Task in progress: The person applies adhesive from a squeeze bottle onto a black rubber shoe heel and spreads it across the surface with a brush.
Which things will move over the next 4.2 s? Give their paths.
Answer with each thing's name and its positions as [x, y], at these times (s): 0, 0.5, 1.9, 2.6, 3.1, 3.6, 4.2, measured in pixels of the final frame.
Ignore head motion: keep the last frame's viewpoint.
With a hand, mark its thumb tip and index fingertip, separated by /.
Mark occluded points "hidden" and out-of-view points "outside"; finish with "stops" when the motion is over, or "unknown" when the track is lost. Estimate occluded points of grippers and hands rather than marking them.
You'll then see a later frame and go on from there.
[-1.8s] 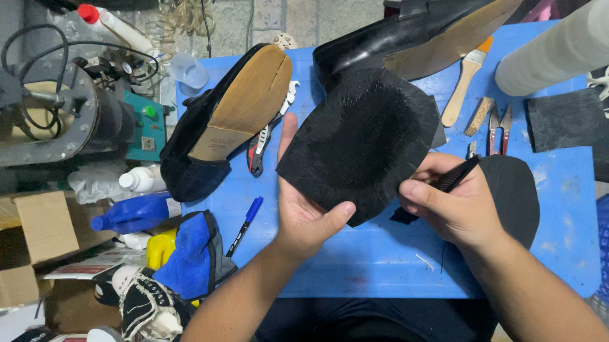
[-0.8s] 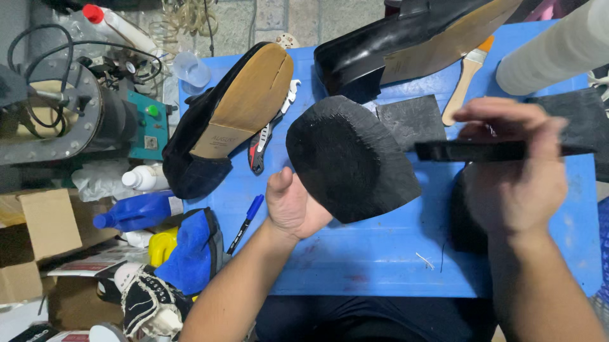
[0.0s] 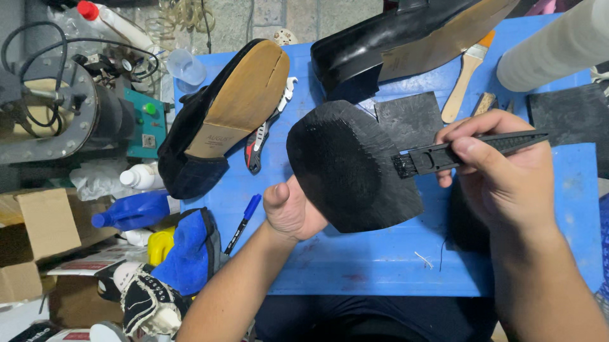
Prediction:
black glue brush: [464, 154] [481, 154] [489, 159] [472, 185] [477, 181] [499, 155] [519, 144]
left hand: [281, 191]/[342, 144] [326, 199]/[341, 148] [347, 199]/[344, 153] [341, 189]/[337, 146] [343, 193]/[339, 149] [347, 194]/[344, 151] [336, 189]/[339, 144]
right hand: [464, 143]/[461, 144] [465, 148]/[464, 149] [481, 150]/[479, 146] [436, 192]/[450, 182] [447, 191]/[457, 179] [476, 156]/[487, 145] [483, 138]/[467, 141]

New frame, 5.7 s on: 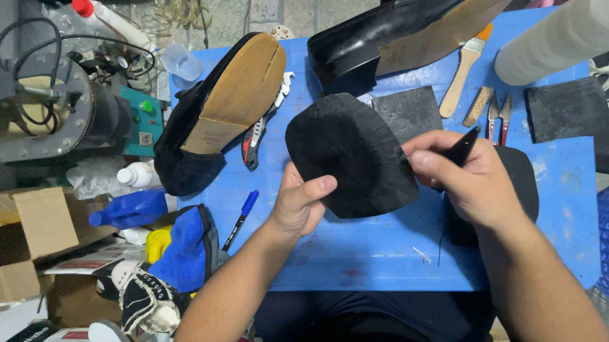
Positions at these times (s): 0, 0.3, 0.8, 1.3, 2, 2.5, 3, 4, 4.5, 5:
black glue brush: [457, 155] [459, 159] [501, 140] [516, 102] [574, 132] [582, 131] [561, 125] [553, 70] [535, 95] [479, 127]
white adhesive squeeze bottle: [556, 42] [556, 42] [556, 42] [587, 26] [563, 81] [544, 85] [558, 72] [607, 8] [575, 30] [575, 30]
left hand: [331, 181]/[340, 139] [292, 166]/[279, 104] [243, 172]/[353, 127] [239, 166]/[343, 123] [248, 159]/[338, 123] [249, 160]/[338, 123] [249, 162]/[340, 124] [248, 164]/[336, 127] [257, 163]/[333, 123] [265, 165]/[337, 124]
right hand: [413, 166]/[403, 156] [410, 185]/[405, 161] [484, 131]/[456, 123] outside/[544, 30] [588, 121]/[555, 52] [538, 130]/[571, 49] [584, 111]/[550, 50] outside/[526, 25] [606, 71]/[534, 83] [466, 127]/[466, 121]

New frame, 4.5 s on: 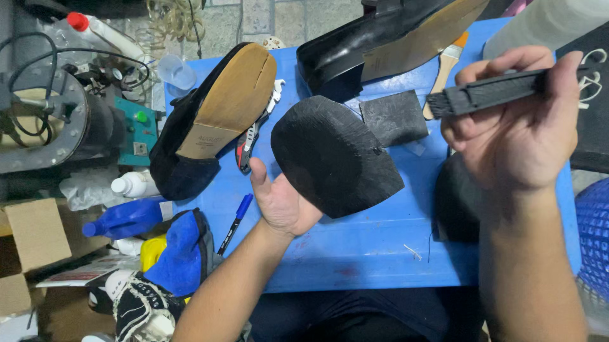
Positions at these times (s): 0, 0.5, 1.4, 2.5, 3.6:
black rubber sole piece: [334, 157] [334, 154] [333, 154] [349, 171] [363, 174]
black glue brush: [504, 89] [456, 122] [462, 124] [441, 183] [436, 220]
left hand: [246, 162]/[320, 124] [253, 164]/[324, 124] [262, 178]/[326, 132] [255, 181]/[336, 141] [258, 219]/[354, 161]
right hand: [565, 65]/[502, 78] [444, 122]/[444, 117] [442, 122]/[449, 113] [425, 172]/[398, 166] [425, 212]/[418, 214]

